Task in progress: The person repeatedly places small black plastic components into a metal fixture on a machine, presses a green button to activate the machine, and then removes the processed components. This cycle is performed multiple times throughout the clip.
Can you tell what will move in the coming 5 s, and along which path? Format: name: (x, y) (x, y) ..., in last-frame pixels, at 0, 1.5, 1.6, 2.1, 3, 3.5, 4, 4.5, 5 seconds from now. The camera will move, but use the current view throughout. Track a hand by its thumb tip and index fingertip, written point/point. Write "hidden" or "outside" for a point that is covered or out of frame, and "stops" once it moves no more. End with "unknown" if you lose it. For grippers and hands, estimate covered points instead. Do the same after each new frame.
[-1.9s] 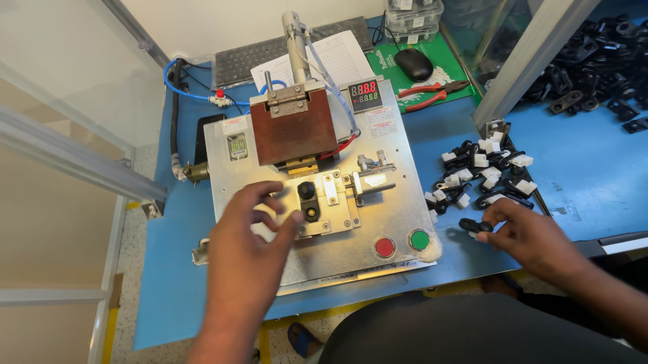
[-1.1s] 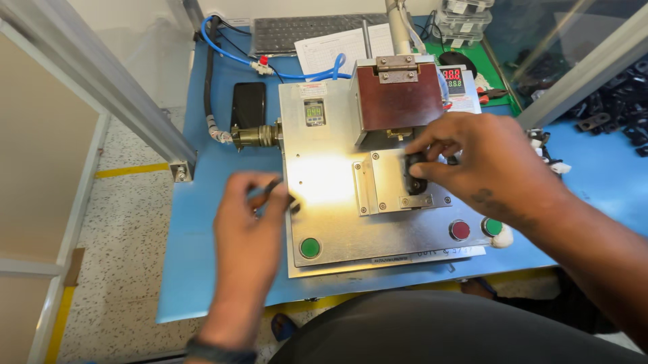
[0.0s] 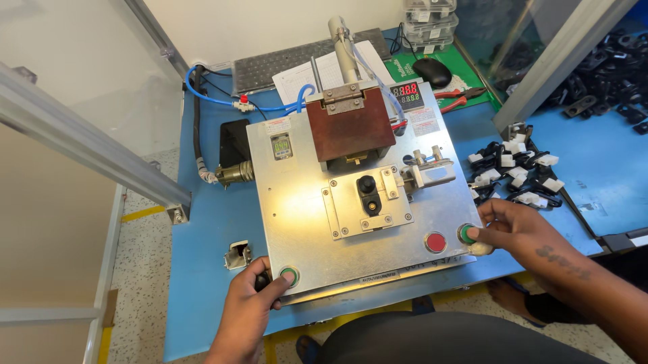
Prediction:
small black plastic component: (261, 282) (252, 289) (251, 286) (260, 276) (275, 244) (242, 262) (210, 281) (247, 278) (253, 283)
small black plastic component: (369, 195) (357, 199) (360, 194) (369, 193) (369, 193) (368, 192) (240, 265) (264, 274) (262, 277)
small black plastic component: hidden hidden hidden hidden hidden (503, 170) (359, 199) stops
left hand: (292, 274)/(292, 272) (284, 291)/(271, 269) (283, 287)/(271, 269) (290, 273)/(287, 269) (314, 236)/(292, 220) (389, 189)/(372, 177) (240, 259)/(231, 252) (281, 277)/(273, 272) (290, 278)/(281, 272)
right hand: (464, 232)/(466, 231) (346, 201)/(340, 198) (362, 199)/(359, 195) (467, 235)/(473, 236) (508, 203)/(492, 189) (497, 187)/(500, 171) (337, 201)/(345, 185) (389, 195)/(397, 164) (459, 235)/(459, 231)

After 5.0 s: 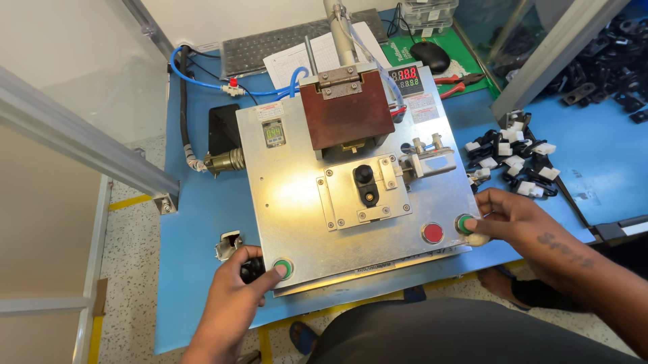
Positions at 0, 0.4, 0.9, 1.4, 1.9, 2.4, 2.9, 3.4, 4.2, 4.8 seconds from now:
small black plastic component: (247, 273) (218, 280) (197, 301) (229, 279) (234, 272) (238, 269) (248, 275) (325, 196) hidden hidden
small black plastic component: (257, 267) (240, 273) (221, 285) (255, 264) (255, 263) (248, 263) (255, 269) (332, 191) hidden hidden
small black plastic component: (366, 185) (366, 185) (356, 188) (354, 185) (361, 183) (361, 183) (361, 183) (361, 183) (225, 248) hidden
small black plastic component: hidden hidden hidden hidden hidden hidden hidden (507, 156) (345, 189) (456, 280)
left hand: (287, 268)/(277, 262) (247, 257)/(247, 251) (227, 273)/(227, 270) (263, 264)/(265, 260) (275, 265)/(270, 261) (280, 264)/(272, 259) (289, 265)/(273, 260) (366, 193)/(343, 176) (216, 247)/(210, 239) (262, 267)/(256, 255)
right hand: (462, 223)/(461, 219) (419, 191)/(424, 156) (356, 192)/(348, 191) (347, 180)/(337, 175) (449, 219)/(460, 201) (456, 223)/(458, 214) (478, 211)/(473, 206) (514, 169)/(513, 150) (318, 191)/(318, 175) (425, 253)/(426, 231)

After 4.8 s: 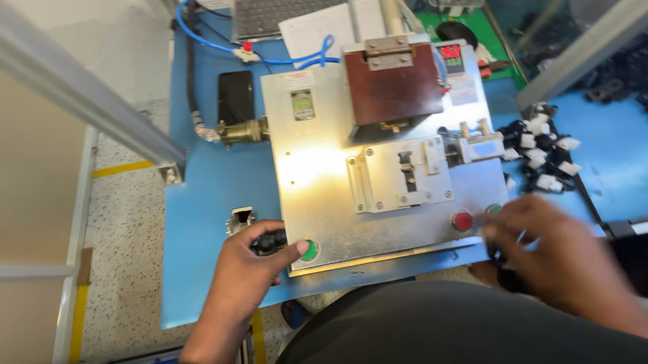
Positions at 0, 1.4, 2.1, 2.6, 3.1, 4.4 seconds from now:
small black plastic component: (503, 269) (400, 164) (402, 164) (402, 164) (404, 164) (400, 168)
left hand: (305, 246)/(293, 233) (310, 239)/(289, 226) (309, 233)/(288, 218) (305, 242)/(289, 235) (212, 212)/(211, 212) (307, 250)/(286, 249)
right hand: (481, 240)/(479, 218) (391, 152)/(397, 141) (489, 199)/(497, 197) (492, 194)/(502, 170) (393, 181)/(399, 157) (440, 187)/(439, 154)

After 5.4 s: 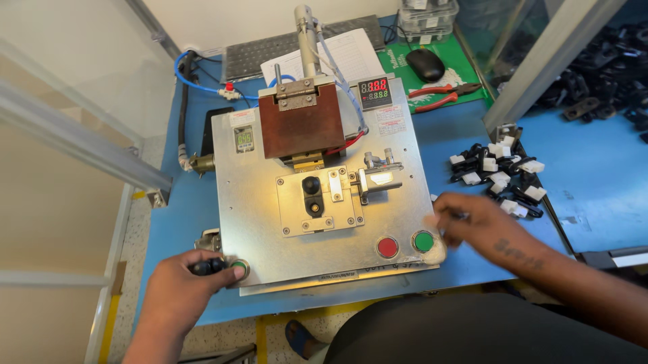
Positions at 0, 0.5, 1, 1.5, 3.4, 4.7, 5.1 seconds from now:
small black plastic component: (313, 196) (311, 200) (251, 197) (215, 269) hidden hidden hidden
small black plastic component: hidden (474, 202) (328, 203) (309, 200) (308, 208) (306, 201) (306, 201)
left hand: (237, 269)/(225, 267) (304, 207)/(285, 192) (215, 216)/(206, 205) (201, 275)/(193, 260) (3, 328)/outside (224, 278)/(228, 266) (220, 276)/(227, 267)
right hand: (430, 217)/(435, 220) (470, 207)/(474, 193) (302, 213)/(300, 194) (270, 215)/(266, 190) (277, 220)/(258, 211) (402, 248)/(413, 246) (396, 247)/(406, 241)

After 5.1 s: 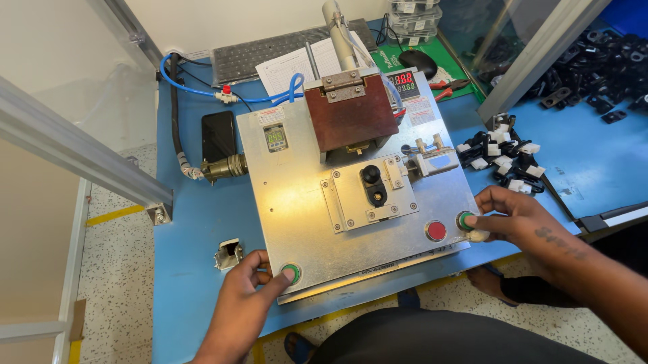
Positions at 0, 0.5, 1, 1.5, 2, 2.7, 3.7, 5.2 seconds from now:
small black plastic component: (374, 185) (374, 185) (374, 185) (374, 185) (377, 184) (242, 296) (255, 283) (254, 282)
small black plastic component: hidden hidden hidden hidden (495, 170) (374, 191) (367, 190) (367, 190)
left hand: (292, 272)/(288, 264) (292, 270)/(286, 262) (299, 267)/(291, 260) (315, 236)/(287, 223) (408, 184)/(392, 165) (234, 276)/(235, 268) (294, 277)/(284, 268) (279, 279)/(275, 266)
right hand: (465, 223)/(468, 218) (465, 222)/(470, 220) (473, 217)/(471, 212) (478, 202)/(461, 181) (515, 158)/(504, 155) (353, 195)/(348, 178) (463, 220)/(473, 206) (411, 179)/(413, 162)

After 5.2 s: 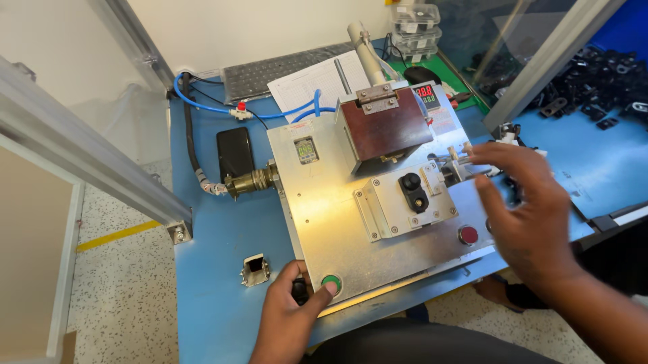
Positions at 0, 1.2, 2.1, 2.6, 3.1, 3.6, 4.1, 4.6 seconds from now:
small black plastic component: (300, 291) (301, 281) (305, 286) (393, 209) (335, 204) (277, 310) (292, 295) (293, 294)
small black plastic component: (413, 192) (413, 192) (413, 192) (420, 199) (369, 193) (301, 301) (303, 286) (303, 285)
small black plastic component: hidden hidden hidden (539, 162) (458, 203) (423, 206) (429, 197) (429, 197)
left hand: (338, 285)/(329, 273) (346, 278)/(333, 274) (353, 274)/(332, 272) (465, 195)/(439, 178) (394, 190)/(376, 183) (311, 296)/(300, 290) (344, 285)/(326, 280) (345, 282)/(330, 275)
right hand: (479, 183)/(481, 166) (505, 223)/(500, 220) (518, 217)/(507, 220) (541, 153)/(539, 157) (466, 204)/(447, 189) (416, 207)/(408, 188) (481, 251)/(480, 229) (483, 237)/(473, 211)

